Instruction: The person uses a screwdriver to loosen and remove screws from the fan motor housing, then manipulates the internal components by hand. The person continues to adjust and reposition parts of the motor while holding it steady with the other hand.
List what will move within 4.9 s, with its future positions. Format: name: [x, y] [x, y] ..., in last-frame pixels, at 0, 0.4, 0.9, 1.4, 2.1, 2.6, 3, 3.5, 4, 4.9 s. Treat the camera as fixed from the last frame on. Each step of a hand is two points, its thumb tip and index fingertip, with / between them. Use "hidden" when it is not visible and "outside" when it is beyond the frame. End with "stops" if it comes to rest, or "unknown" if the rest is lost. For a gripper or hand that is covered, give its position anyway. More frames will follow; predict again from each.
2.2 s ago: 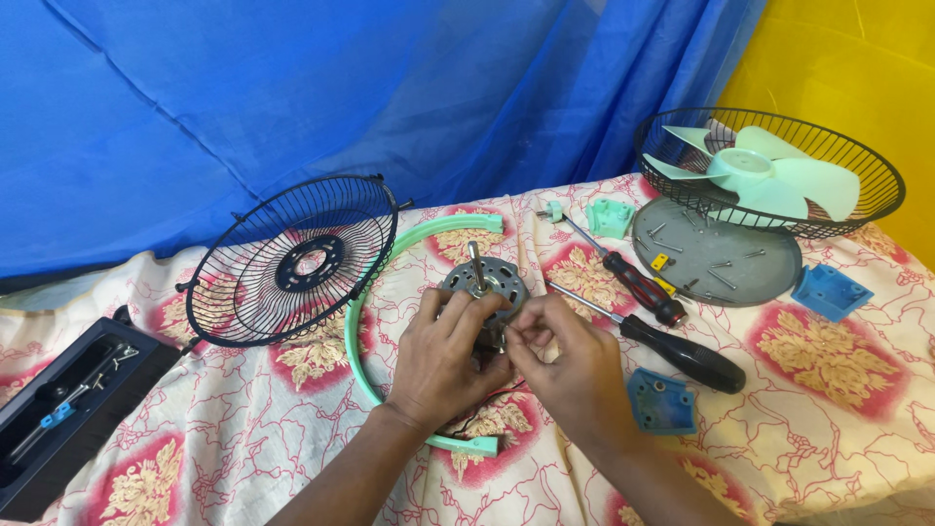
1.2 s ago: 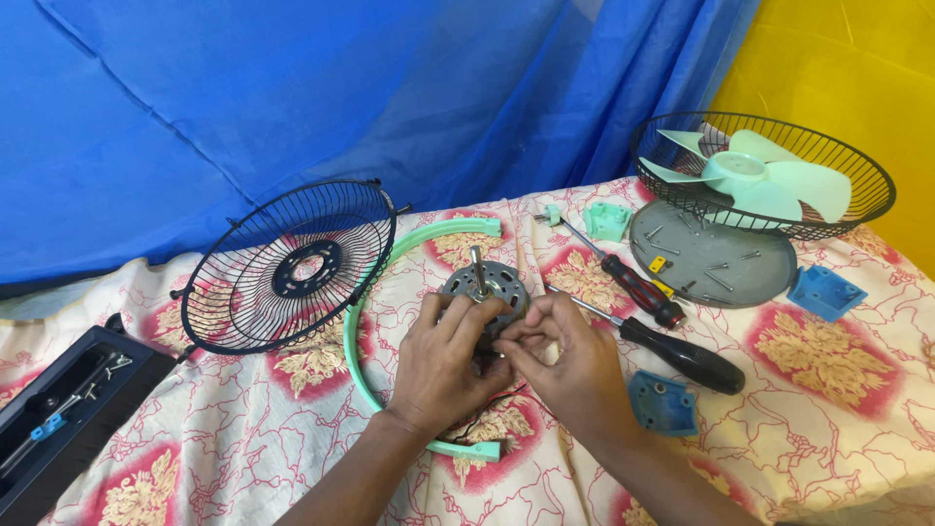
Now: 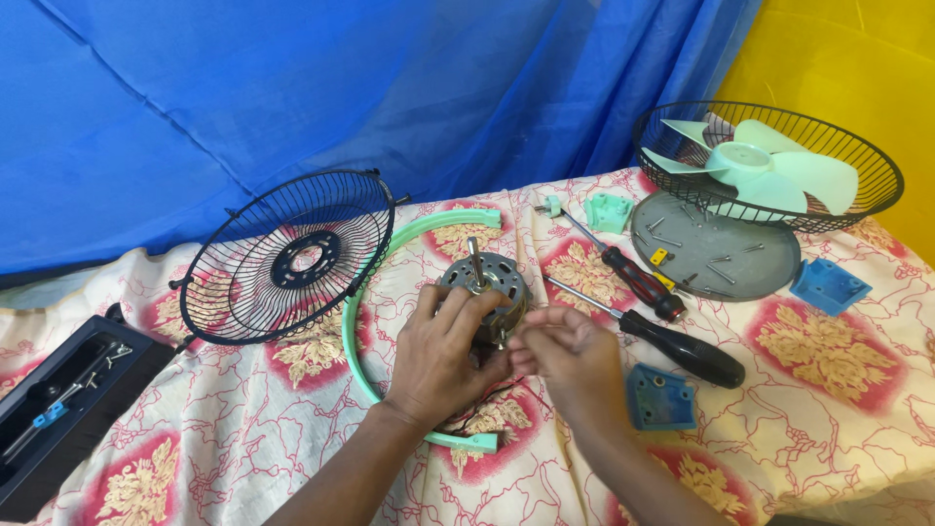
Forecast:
black-handled screwdriver: [659, 338] [647, 308] [672, 332] stops
right hand: [528, 327]/[525, 319] [626, 334]/[624, 319] [521, 329]/[524, 314] [515, 323]/[529, 312] [515, 344]/[528, 325] [504, 358]/[512, 321] [501, 369]/[517, 318] [499, 388]/[508, 324] [487, 392]/[520, 323] [484, 402]/[503, 328]

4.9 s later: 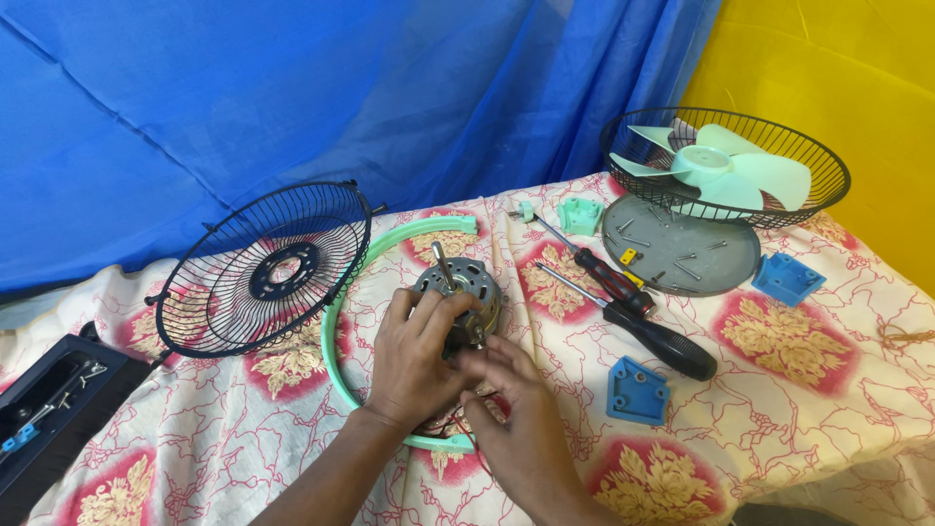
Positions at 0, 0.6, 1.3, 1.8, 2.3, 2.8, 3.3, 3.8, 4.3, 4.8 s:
metal fan motor: [457, 297] [454, 296] [442, 285] [434, 287] [427, 287] [427, 288] [429, 291] [427, 298] [431, 298] [422, 313]
black-handled screwdriver: [638, 329] [638, 329] [622, 314] [580, 310] [547, 293] [541, 287] [543, 276] [535, 266] [535, 266] [512, 272]
left hand: [473, 354]/[471, 300] [476, 350]/[468, 298] [449, 293]/[417, 255] [410, 276]/[395, 255] [406, 286]/[389, 261] [408, 287]/[391, 260] [383, 279]/[395, 268] [381, 282]/[390, 274] [392, 307]/[392, 263] [388, 344]/[380, 295]
right hand: [462, 401]/[480, 330] [480, 390]/[465, 362] [630, 332]/[624, 298] [578, 340]/[565, 293] [537, 319]/[511, 276] [529, 316]/[506, 275] [562, 297]/[514, 256] [548, 309]/[530, 246] [556, 293]/[551, 249] [527, 299]/[534, 245]

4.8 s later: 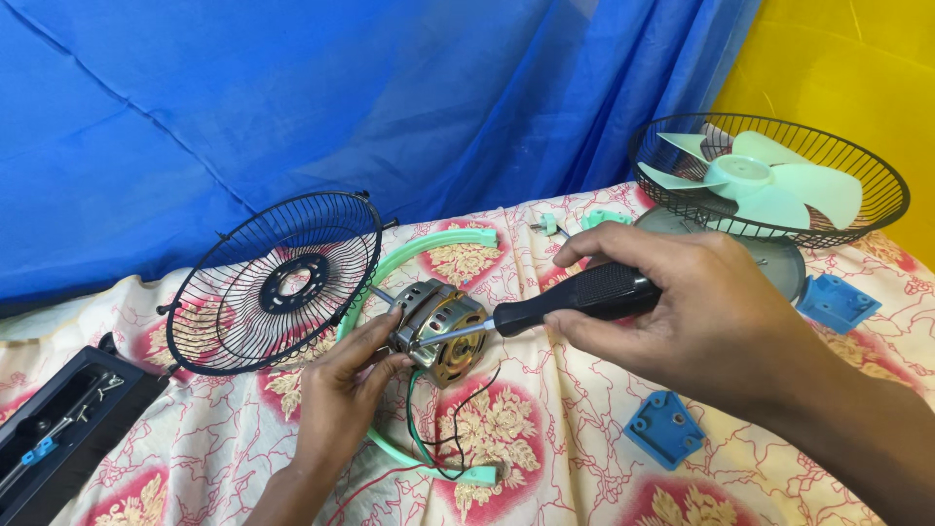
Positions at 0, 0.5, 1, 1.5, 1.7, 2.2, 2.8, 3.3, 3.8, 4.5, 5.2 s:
metal fan motor: [441, 330] [450, 305] [459, 299] [459, 294] [459, 291] [463, 288] [468, 291] [466, 292] [465, 287] [468, 280] [472, 274]
black-handled screwdriver: [544, 308] [564, 317] [583, 284] [576, 295] [582, 290] [595, 274] [606, 269] [598, 272] [593, 286] [592, 284] [593, 277]
left hand: [406, 362]/[398, 311] [413, 309]/[414, 275] [427, 290]/[428, 264] [429, 279]/[427, 257] [433, 277]/[424, 245] [439, 283]/[442, 236] [442, 284]/[453, 249] [439, 287]/[425, 213] [441, 278]/[436, 232] [497, 301]/[455, 239] [490, 301]/[450, 237]
right hand: [557, 330]/[565, 270] [585, 357]/[597, 303] [622, 311]/[637, 282] [610, 312]/[629, 292] [604, 337]/[627, 272] [645, 267]/[638, 265] [664, 257]/[644, 255] [631, 310]/[636, 252] [615, 328]/[618, 273] [592, 328]/[606, 275] [622, 313]/[621, 264]

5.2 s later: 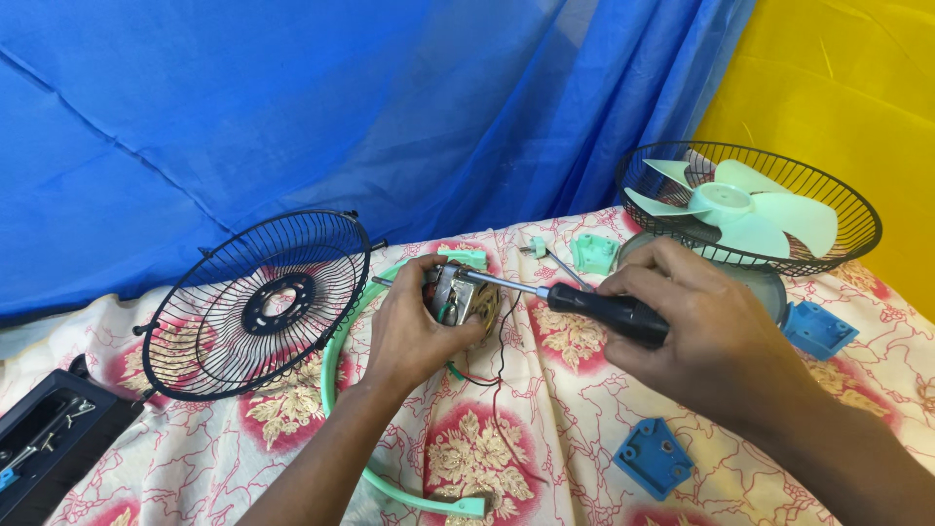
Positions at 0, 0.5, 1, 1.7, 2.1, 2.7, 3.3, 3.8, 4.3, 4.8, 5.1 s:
metal fan motor: [459, 298] [458, 300] [456, 301] [459, 302] [457, 301] [460, 300] [470, 295] [479, 304] [467, 305] [457, 304] [454, 303]
black-handled screwdriver: [581, 304] [581, 304] [575, 307] [581, 306] [575, 314] [580, 320] [594, 312] [607, 322] [598, 290] [582, 304] [570, 317]
left hand: [478, 325]/[437, 261] [472, 330]/[439, 260] [472, 328]/[438, 256] [466, 331]/[439, 263] [468, 330]/[433, 239] [478, 328]/[438, 256] [485, 324]/[443, 248] [498, 334]/[470, 256] [486, 331]/[447, 272] [476, 333]/[439, 268] [470, 332]/[436, 268]
right hand: [611, 341]/[609, 292] [606, 345]/[598, 284] [604, 327]/[634, 307] [606, 339]/[655, 279] [607, 323]/[626, 338] [601, 357]/[639, 321] [608, 360]/[635, 309] [623, 357]/[621, 317] [617, 320]/[630, 282] [602, 334]/[605, 290] [585, 356]/[596, 310]

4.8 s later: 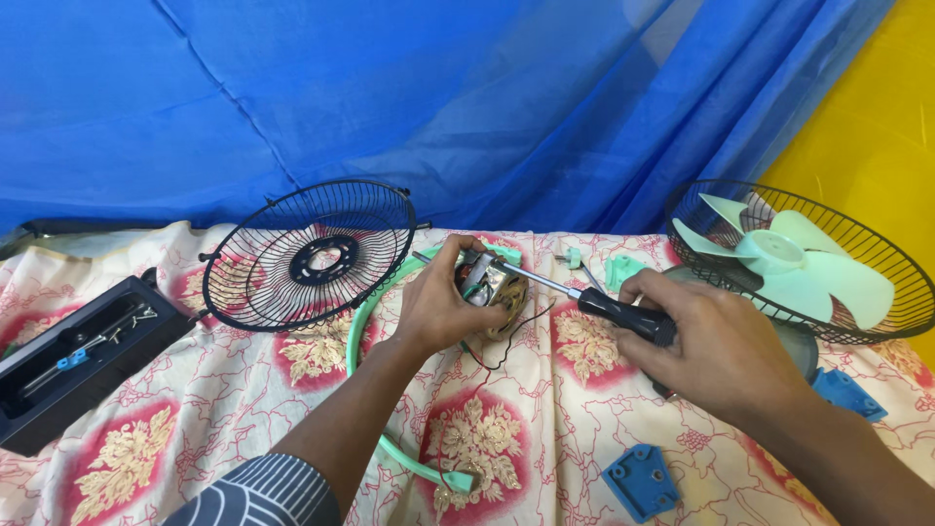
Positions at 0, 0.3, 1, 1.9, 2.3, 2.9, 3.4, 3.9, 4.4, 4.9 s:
black-handled screwdriver: [603, 308] [590, 319] [591, 314] [600, 302] [598, 304] [584, 314] [590, 327] [595, 307] [598, 333] [606, 353]
left hand: [499, 319]/[476, 254] [494, 317]/[473, 253] [496, 314]/[479, 251] [490, 316]/[481, 251] [491, 317]/[481, 253] [489, 318]/[485, 241] [493, 312]/[495, 232] [516, 290]/[470, 256] [509, 291]/[468, 254] [492, 313]/[444, 255]
right hand: [616, 339]/[629, 299] [598, 359]/[617, 319] [611, 319]/[618, 316] [618, 336]/[638, 291] [611, 334]/[644, 304] [584, 341]/[599, 310] [590, 350]/[606, 351] [585, 324]/[603, 299] [598, 325]/[595, 355] [612, 377]/[627, 353]

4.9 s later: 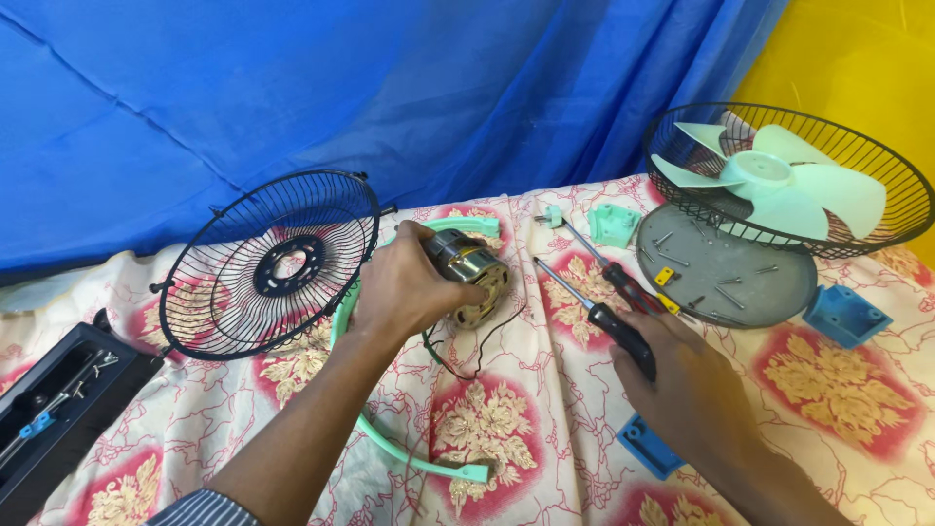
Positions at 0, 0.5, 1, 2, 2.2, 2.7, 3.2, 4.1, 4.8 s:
metal fan motor: [466, 272] [500, 291] [507, 292] [510, 289] [504, 289] [505, 284] [507, 287] [506, 289] [506, 295]
black-handled screwdriver: [609, 326] [540, 263] stops
left hand: [482, 296]/[423, 238] [516, 340]/[470, 258] [538, 319]/[520, 246] [536, 313]/[527, 254] [528, 305]/[515, 257] [527, 304]/[510, 251] [531, 304]/[509, 257] [521, 285]/[509, 261] [526, 308]/[504, 272]
right hand: [617, 350]/[631, 321] [656, 288]/[661, 271] [682, 264]/[672, 257] [548, 286]/[564, 256] [554, 300]/[536, 282] [542, 293]/[561, 274] [544, 297]/[551, 287] [539, 296]/[553, 269] [660, 272]/[670, 268]

